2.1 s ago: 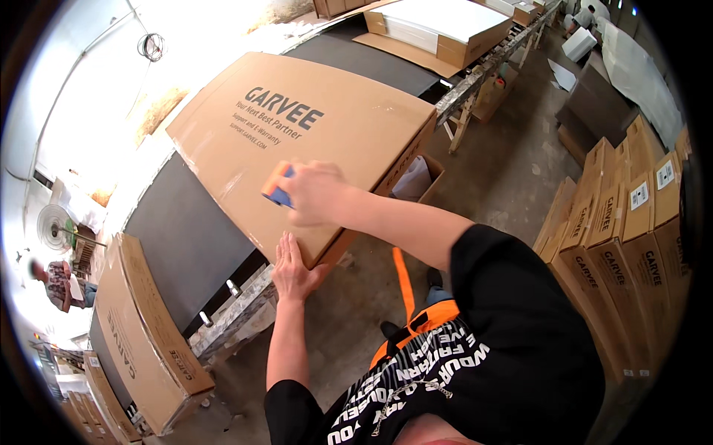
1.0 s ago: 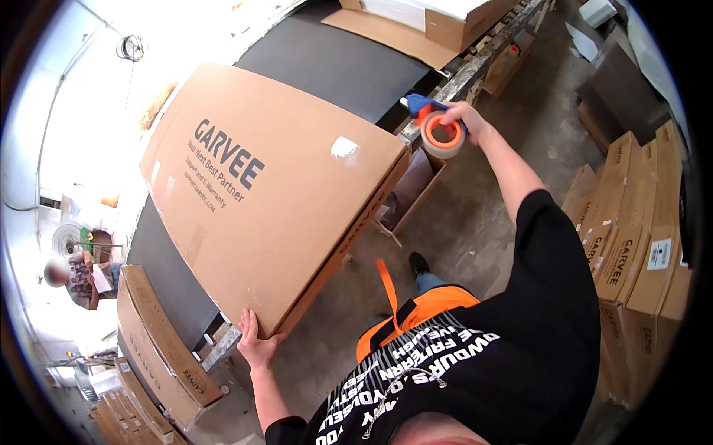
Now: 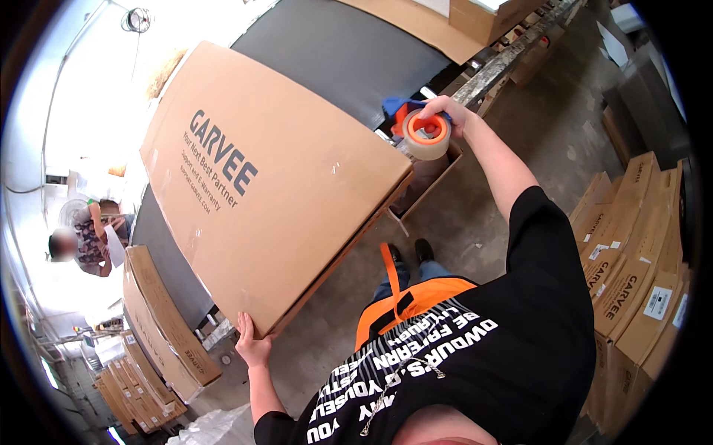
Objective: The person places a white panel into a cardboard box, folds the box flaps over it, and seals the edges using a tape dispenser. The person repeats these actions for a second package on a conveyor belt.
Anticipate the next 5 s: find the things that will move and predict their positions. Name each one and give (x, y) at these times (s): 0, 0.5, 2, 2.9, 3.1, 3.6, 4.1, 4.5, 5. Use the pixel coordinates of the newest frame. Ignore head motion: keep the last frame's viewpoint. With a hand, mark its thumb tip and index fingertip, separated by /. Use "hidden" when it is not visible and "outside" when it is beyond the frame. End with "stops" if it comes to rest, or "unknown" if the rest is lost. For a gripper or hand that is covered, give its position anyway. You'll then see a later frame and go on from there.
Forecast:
blue and orange tape dispenser: (420, 128) (437, 143) (379, 245) (351, 245) (341, 254) (301, 300) (260, 341) (232, 363) (238, 325)
left hand: (271, 335)/(245, 312) (320, 259)/(301, 241) (391, 177)/(379, 169) (383, 182)/(364, 184) (399, 171)/(381, 165) (339, 234)/(342, 229) unknown
right hand: (424, 115)/(409, 117) (465, 135)/(428, 114) (378, 257)/(391, 224) (355, 254)/(375, 219) (348, 267)/(365, 236) (305, 311)/(318, 278) (262, 350)/(276, 323) (232, 370)/(244, 352) (234, 336)/(238, 325)

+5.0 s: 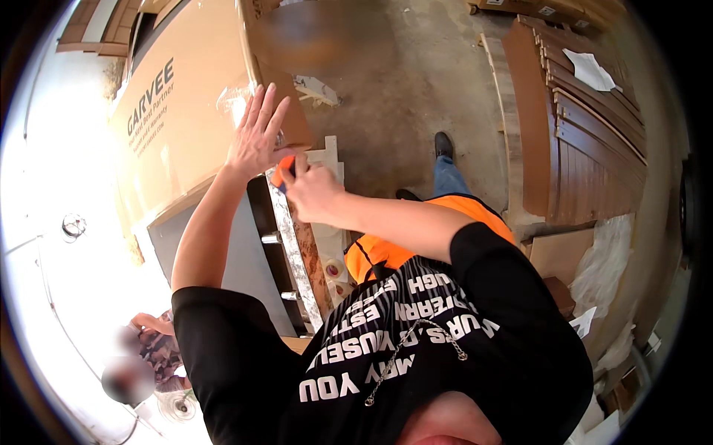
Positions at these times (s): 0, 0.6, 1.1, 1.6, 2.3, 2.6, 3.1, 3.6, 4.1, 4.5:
large GARVEE cardboard box: (180, 100) (180, 100) (180, 100) (180, 100) (180, 100) (180, 100) (180, 100) (180, 100) (180, 100) (181, 142)
blue and orange tape dispenser: (285, 174) (348, 128) (274, 213) (323, 150) (392, 166) (424, 60) outside (245, 16) (306, 58) outside
left hand: (295, 152)/(291, 100) (291, 179)/(267, 115) (294, 175)/(263, 120) unknown
right hand: (301, 203)/(287, 176) (362, 128)/(341, 104) (300, 226)/(288, 211) (335, 143)/(316, 122) (415, 165)/(392, 165) (426, 60)/(413, 43) outside (242, 6)/(223, 22) (312, 28)/(306, 37) outside

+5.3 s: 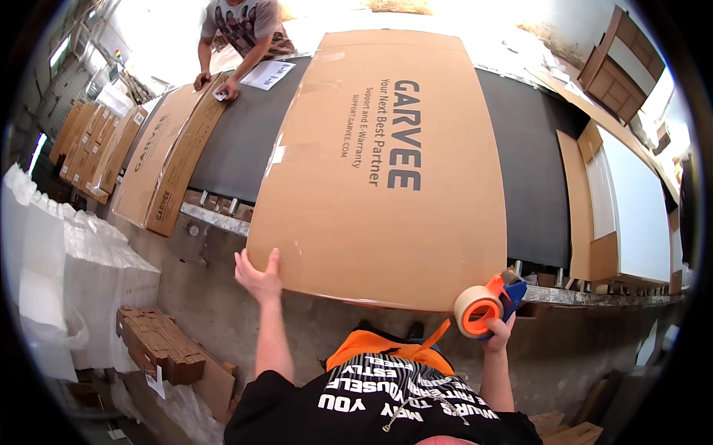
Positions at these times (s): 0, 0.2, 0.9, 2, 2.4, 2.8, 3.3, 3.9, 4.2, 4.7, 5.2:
large GARVEE cardboard box: (379, 145) (372, 147) (382, 136) (395, 149) (392, 129) (386, 126) (373, 149) (388, 145) (396, 162) (397, 199) (392, 190)
blue and orange tape dispenser: (487, 307) (475, 313) (538, 142) (422, 162) stops
left hand: (269, 253)/(236, 251) (246, 250)/(253, 247) (424, 295)/(397, 283) (237, 127)/(246, 129) (226, 215)/(233, 212) (302, 293)/(284, 286) (268, 107)/(259, 102) (261, 105)/(256, 113) (249, 160)/(243, 168) (330, 319)/(328, 263) (344, 295)/(354, 264)
right hand: (490, 321)/(497, 285) (483, 328)/(494, 291) (548, 144)/(537, 130) (428, 288)/(439, 283) (534, 196)/(533, 194) (480, 102)/(477, 99) (407, 204)/(436, 196) (398, 208)/(432, 206) (460, 220)/(482, 214) (439, 359)/(482, 298) (477, 354)/(459, 342)

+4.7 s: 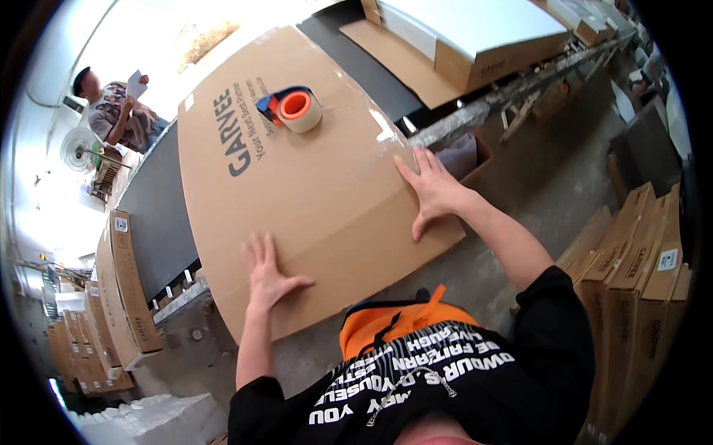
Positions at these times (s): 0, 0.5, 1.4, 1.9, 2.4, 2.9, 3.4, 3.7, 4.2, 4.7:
large GARVEE cardboard box: (284, 156) (274, 155) (278, 153) (276, 156) (280, 152) (267, 150) stops
blue and orange tape dispenser: (292, 109) (292, 109) (292, 109) (292, 109) (292, 109) (292, 109) (362, 97) (388, 161) (421, 252) (283, 288)
left hand: (305, 281)/(266, 238) (301, 254)/(278, 218) (358, 243)/(353, 188) (362, 249)/(355, 190) (356, 235)/(362, 196) (375, 228)/(374, 181) (378, 225)/(373, 175) (372, 222)/(369, 176) (365, 226)/(355, 178) (235, 305)/(212, 272)
right hand: (418, 237)/(399, 159) (453, 208)/(432, 215) (416, 182)/(427, 171) (447, 201)/(454, 201) (429, 212)/(462, 187) (419, 144)/(414, 119) (343, 95)/(346, 80) (381, 156)/(386, 145) (407, 266)/(408, 258) (247, 309)/(243, 292)

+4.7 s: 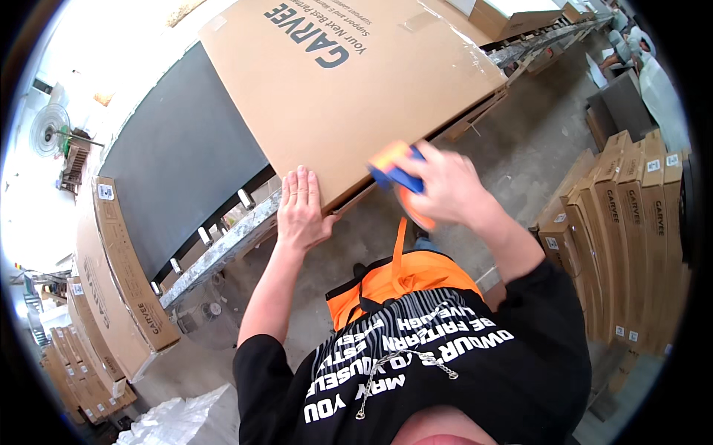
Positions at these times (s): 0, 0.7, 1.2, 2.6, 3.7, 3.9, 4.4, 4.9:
blue and orange tape dispenser: (403, 180) (396, 227) (394, 241) (310, 196) (494, 84) (498, 157) (444, 156) (317, 244)
left hand: (335, 218)/(309, 176) (329, 212)/(308, 171) (364, 233)/(337, 201) (323, 209)/(295, 179) (453, 134)/(433, 85) (439, 134)/(432, 85) (452, 133)/(446, 128) (380, 166)/(381, 163)
right hand: (412, 186)/(401, 168) (416, 224)/(396, 191) (429, 237)/(397, 203) (315, 182)/(323, 170) (492, 92)/(479, 86) (507, 160)/(484, 138) (459, 158)/(457, 138) (327, 256)/(339, 223)

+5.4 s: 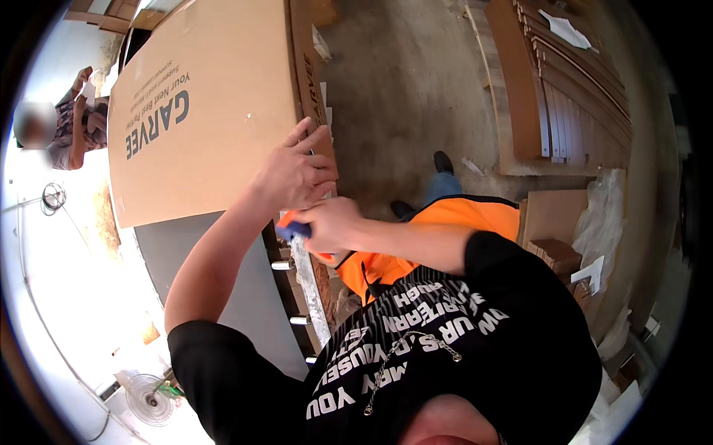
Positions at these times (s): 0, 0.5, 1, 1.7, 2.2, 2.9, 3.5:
blue and orange tape dispenser: (303, 234) (366, 152) (282, 246) (402, 49) outside (340, 73) outside
left hand: (324, 187)/(327, 179) (330, 208)/(322, 135) (315, 201)/(322, 177) (304, 16)/(302, 5) (305, 4)/outside outside/(283, 2) outside/(280, 11)
right hand: (315, 245)/(301, 223) (381, 155)/(364, 127) (297, 250)/(290, 243) (411, 49)/(400, 32) outside (363, 63)/(348, 75) outside

